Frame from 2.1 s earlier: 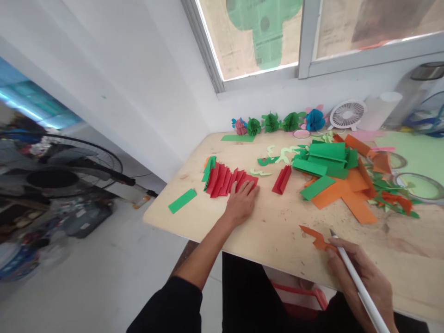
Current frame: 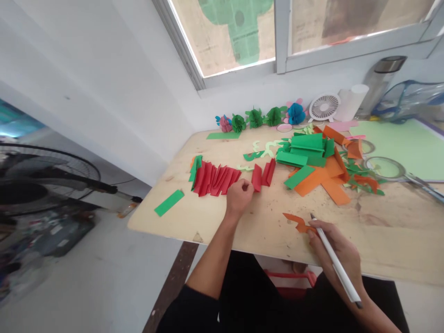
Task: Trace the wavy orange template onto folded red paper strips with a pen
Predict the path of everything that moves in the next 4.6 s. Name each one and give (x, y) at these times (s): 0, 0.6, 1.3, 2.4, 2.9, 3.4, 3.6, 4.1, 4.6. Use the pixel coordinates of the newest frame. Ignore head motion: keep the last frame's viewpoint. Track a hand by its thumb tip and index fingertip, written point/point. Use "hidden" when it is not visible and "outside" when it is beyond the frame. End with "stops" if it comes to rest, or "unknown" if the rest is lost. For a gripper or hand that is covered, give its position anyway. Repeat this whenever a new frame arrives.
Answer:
white pen: (336, 261) (338, 254) (347, 256) (318, 249) (316, 253) (324, 255) (332, 254) (320, 267) (327, 254)
folded red paper strip: (257, 178) (271, 223) (271, 220) (286, 230) (285, 229) (288, 229) (298, 225) (285, 235) (270, 233)
left hand: (249, 186)/(252, 190) (258, 230)/(270, 218) (259, 218)/(263, 220) (281, 227)/(282, 230) (280, 226)/(279, 232) (280, 226)/(278, 227) (280, 230)/(278, 227) (282, 233)/(279, 230) (261, 219)/(262, 224)
right hand: (310, 233)/(310, 226) (308, 227)/(310, 222) (313, 226)/(316, 220) (290, 231)/(294, 214) (288, 237)/(293, 217) (292, 231)/(292, 219) (295, 224)/(293, 219) (284, 239)/(281, 234) (307, 236)/(302, 226)

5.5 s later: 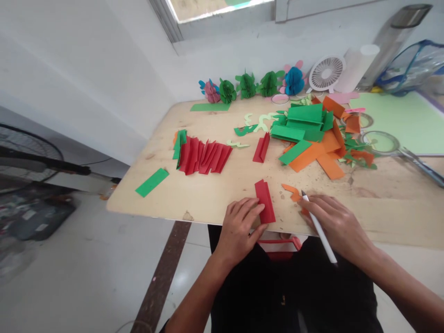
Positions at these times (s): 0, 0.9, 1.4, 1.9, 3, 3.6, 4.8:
white pen: (319, 228) (287, 229) (285, 227) (311, 223) (327, 214) (310, 214) (303, 222)
wavy orange template: (296, 195) (296, 195) (296, 195) (296, 195) (296, 195) (297, 197) (287, 201)
folded red paper strip: (265, 202) (261, 193) (260, 191) (259, 193) (272, 200) stops
folded red paper strip: hidden (266, 192) (266, 191) (278, 186) (273, 146) stops
left hand: (265, 222)/(265, 207) (261, 214)/(263, 211) (257, 211)/(261, 212) (245, 210)/(248, 208) (263, 207)/(267, 196) (272, 213)/(275, 203) (272, 214)/(275, 202)
right hand: (306, 215)/(296, 204) (270, 211)/(269, 206) (273, 207)/(269, 204) (290, 198)/(288, 193) (313, 200)/(309, 194) (308, 202)/(304, 196) (294, 204)/(294, 199)

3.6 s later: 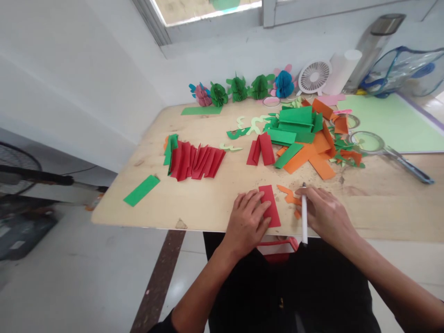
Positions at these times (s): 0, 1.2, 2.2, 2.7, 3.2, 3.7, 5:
white pen: (305, 216) (298, 223) (280, 231) (280, 232) (275, 229) stops
wavy orange template: (291, 199) (282, 203) (267, 206) stops
left hand: (268, 216)/(271, 205) (268, 217)/(270, 205) (267, 216)/(261, 193) (264, 213)/(266, 211) (261, 213)/(265, 209) (261, 211)/(265, 205) (263, 204)/(263, 203)
right hand: (302, 203)/(298, 197) (289, 206)/(288, 201) (282, 216)/(270, 209) (283, 217)/(270, 209) (274, 214)/(262, 207) stops

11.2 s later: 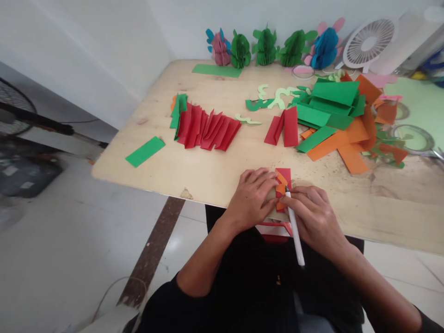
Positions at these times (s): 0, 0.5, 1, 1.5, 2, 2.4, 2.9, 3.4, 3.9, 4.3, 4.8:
white pen: (294, 227) (295, 226) (293, 222) (291, 217) (289, 217) (289, 216) (290, 217) (289, 218) (289, 217) (292, 213) (291, 214)
left hand: (278, 199)/(280, 189) (279, 204)/(282, 187) (278, 205)/(280, 189) (278, 206)/(280, 190) (269, 202)/(274, 192) (271, 207)/(277, 192) (275, 206)/(280, 187) stops
right hand: (292, 208)/(278, 203) (294, 208)/(278, 201) (294, 206)/(279, 198) (293, 202)/(279, 194) (294, 201)/(278, 195) (292, 202)/(278, 194) (289, 202)/(277, 194) (292, 201)/(278, 194) (291, 202)/(277, 194) (297, 200)/(284, 189) (295, 200)/(281, 190)

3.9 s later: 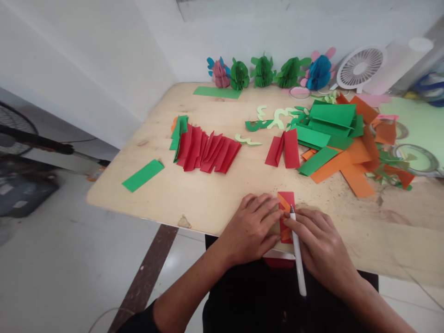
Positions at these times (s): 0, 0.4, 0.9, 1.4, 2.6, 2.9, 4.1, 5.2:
right hand: (298, 232)/(282, 223) (304, 230)/(289, 217) (302, 230)/(286, 219) (300, 230)/(286, 219) (299, 229)/(286, 218) (300, 229)/(285, 218) (299, 237)/(284, 226) (298, 238)/(284, 228)

